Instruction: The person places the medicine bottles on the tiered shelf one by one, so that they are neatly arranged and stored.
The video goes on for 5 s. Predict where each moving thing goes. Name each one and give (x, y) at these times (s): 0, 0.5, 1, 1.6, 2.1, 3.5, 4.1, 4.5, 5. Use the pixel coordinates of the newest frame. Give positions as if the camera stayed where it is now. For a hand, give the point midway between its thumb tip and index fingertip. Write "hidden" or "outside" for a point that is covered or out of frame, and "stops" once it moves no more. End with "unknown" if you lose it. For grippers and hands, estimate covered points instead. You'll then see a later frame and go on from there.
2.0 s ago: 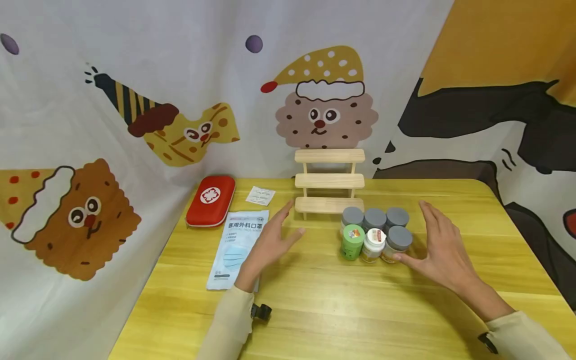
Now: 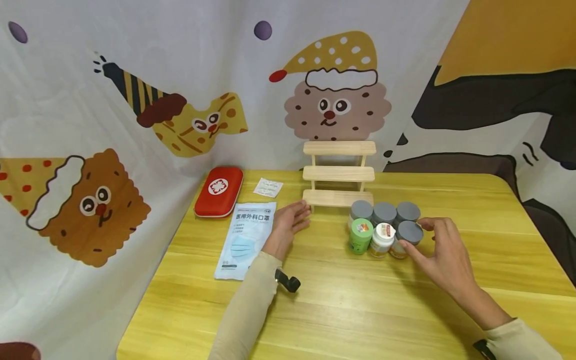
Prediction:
gray-capped medicine bottle: (406, 240) (405, 240) (410, 240) (407, 216) (384, 175) (320, 132) stops
right hand: (416, 234) (412, 234) (414, 231) (411, 205) (389, 165) (323, 118) (317, 119) (320, 119) (335, 128)

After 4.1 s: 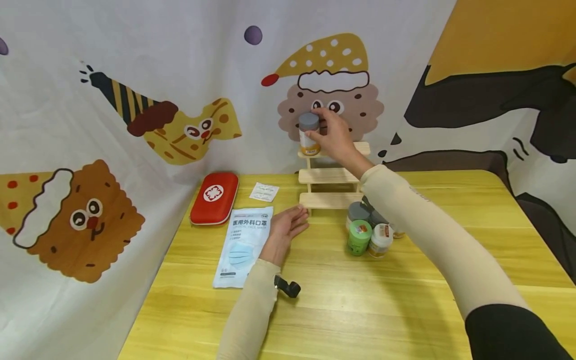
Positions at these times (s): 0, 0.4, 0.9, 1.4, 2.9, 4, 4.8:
white medicine bottle: (381, 240) (381, 240) (381, 240) (381, 240) (380, 240) (387, 235) (374, 176)
right hand: (311, 121) (313, 122) (329, 130) (361, 159) (387, 236) (394, 232) (381, 167)

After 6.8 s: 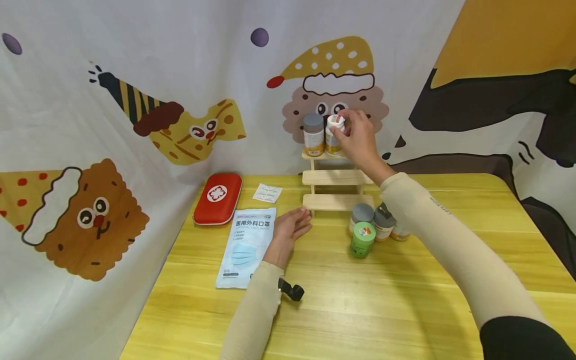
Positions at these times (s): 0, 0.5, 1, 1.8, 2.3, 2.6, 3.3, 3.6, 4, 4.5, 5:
green medicine bottle: (363, 240) (363, 240) (363, 240) (363, 240) (363, 239) (363, 240) (362, 241) (366, 239) (372, 231) (381, 202) (379, 175)
right hand: (337, 121) (342, 121) (355, 140) (376, 211) (372, 233) (369, 236) (369, 239) (372, 237) (380, 227) (389, 196) (387, 167)

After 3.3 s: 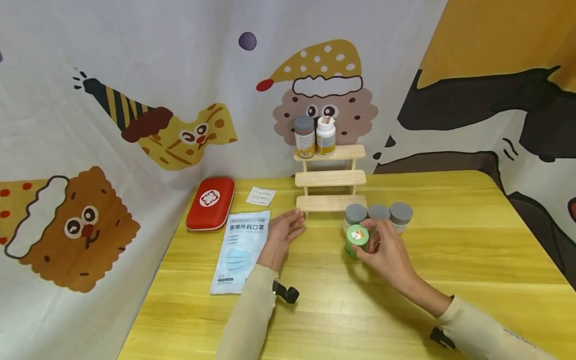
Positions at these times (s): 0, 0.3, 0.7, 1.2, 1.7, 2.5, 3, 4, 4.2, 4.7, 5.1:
green medicine bottle: (356, 241) (359, 239) (365, 231) (372, 201) (370, 175) (362, 141) (351, 136) stops
right hand: (362, 239) (364, 236) (372, 226) (380, 195) (377, 166) (369, 133) (356, 126) (356, 118) (358, 118) (367, 132) (379, 146)

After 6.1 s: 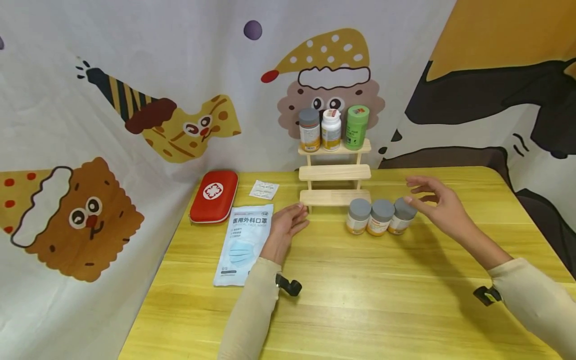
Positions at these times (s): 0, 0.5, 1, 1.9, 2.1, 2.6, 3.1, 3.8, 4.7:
gray-capped medicine bottle: (402, 216) (403, 216) (403, 216) (397, 175) (385, 168) (343, 158) (320, 159) (313, 160) (311, 158)
right hand: (409, 189) (410, 204) (409, 206) (403, 165) (391, 157) (348, 147) (324, 147) (315, 146) (326, 151)

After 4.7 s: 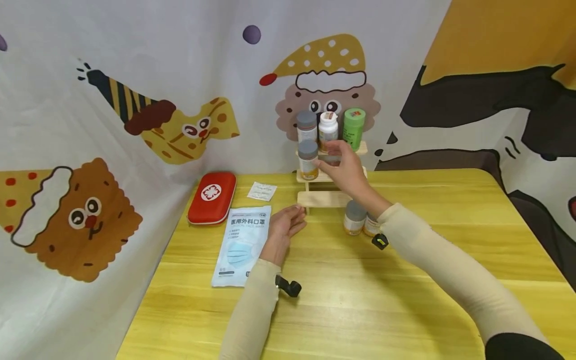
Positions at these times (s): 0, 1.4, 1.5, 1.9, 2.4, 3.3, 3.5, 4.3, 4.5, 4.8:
gray-capped medicine bottle: (373, 225) (373, 225) (373, 225) (376, 218) (381, 215) (365, 170) (354, 161) (332, 160) stops
right hand: (323, 152) (384, 206) (384, 208) (383, 209) (387, 206) (370, 159) (358, 152) (335, 147) stops

